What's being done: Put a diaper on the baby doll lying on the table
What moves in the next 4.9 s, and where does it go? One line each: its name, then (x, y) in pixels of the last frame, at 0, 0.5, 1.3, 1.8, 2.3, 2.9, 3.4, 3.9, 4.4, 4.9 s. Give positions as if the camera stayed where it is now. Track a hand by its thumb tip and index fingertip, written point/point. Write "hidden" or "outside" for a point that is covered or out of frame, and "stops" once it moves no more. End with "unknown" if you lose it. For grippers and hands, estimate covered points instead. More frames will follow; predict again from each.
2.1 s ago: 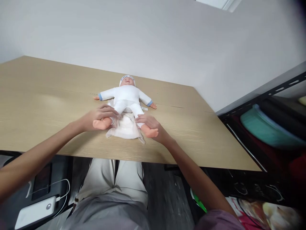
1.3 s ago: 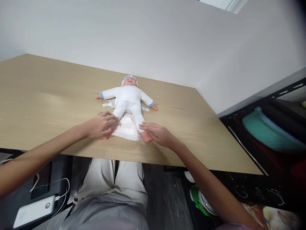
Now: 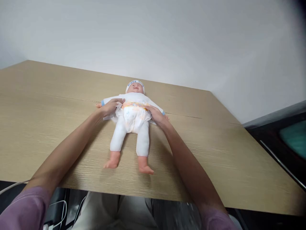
white diaper with orange print: (133, 117) (133, 123) (133, 127) (133, 126) (133, 126) (133, 127) (133, 126) (128, 126) stops
left hand: (127, 101)/(124, 106) (123, 102)/(123, 107) (151, 124)/(149, 114) (150, 126)/(149, 114) (149, 127)/(149, 114) (149, 125)/(150, 107) (135, 111)/(137, 103) (118, 111)/(117, 115) (118, 111)/(115, 110) (111, 119)/(104, 120)
right hand: (144, 105)/(141, 107) (149, 115)/(148, 114) (152, 126)/(158, 128) (153, 124)/(157, 128) (151, 113)/(153, 121) (149, 122)/(146, 115) (145, 128)/(141, 112) (129, 111)/(125, 105) (122, 111)/(121, 108) (121, 112)/(118, 109)

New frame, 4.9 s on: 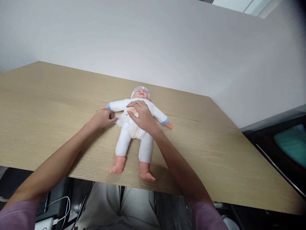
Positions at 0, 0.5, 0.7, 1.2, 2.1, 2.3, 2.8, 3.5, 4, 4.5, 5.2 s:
left hand: (118, 118)/(110, 119) (117, 118)/(110, 119) (119, 112)/(115, 115) (133, 106)/(128, 109) (137, 104)/(128, 110) (137, 106)/(130, 108) (136, 108)/(131, 106) (134, 114)/(130, 112) (132, 135)/(124, 131) (133, 132)/(127, 127) (132, 132)/(126, 134)
right hand: (129, 111)/(126, 109) (128, 117)/(124, 117) (126, 119)/(123, 122) (136, 106)/(134, 105) (131, 108)/(138, 114) (132, 108)/(137, 115) (136, 111)/(141, 114) (133, 135)/(139, 136) (139, 140)/(141, 140) (135, 135)/(137, 136) (134, 138)/(138, 133)

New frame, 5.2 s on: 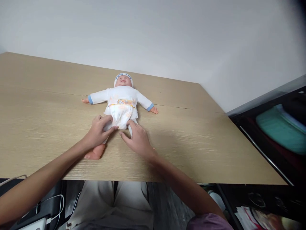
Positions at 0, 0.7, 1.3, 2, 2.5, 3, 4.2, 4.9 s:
left hand: (118, 126)/(112, 129) (116, 125)/(109, 120) (112, 125)/(111, 124) (113, 123)/(113, 122) (114, 122)/(114, 122) (113, 117)/(114, 119) (117, 123)/(115, 122) (111, 120)/(109, 118)
right hand: (121, 132)/(125, 127) (126, 125)/(129, 126) (121, 128)/(123, 131) (125, 124)/(125, 126) (124, 127)/(126, 129) (125, 123)/(129, 128) (122, 126)/(124, 127) (125, 129)/(127, 127)

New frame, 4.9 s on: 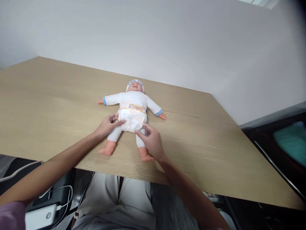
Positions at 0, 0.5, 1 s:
left hand: (126, 121)/(122, 119) (114, 112)/(111, 104) (118, 103)/(115, 96)
right hand: (136, 130)/(138, 129) (155, 122)/(158, 115) (152, 110)/(154, 103)

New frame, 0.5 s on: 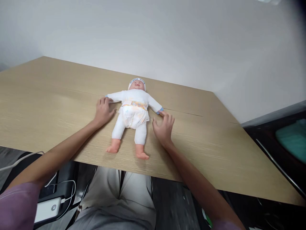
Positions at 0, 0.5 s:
left hand: (116, 109)/(113, 102) (120, 101)/(117, 94)
right hand: (155, 119)/(158, 112) (153, 108)/(155, 101)

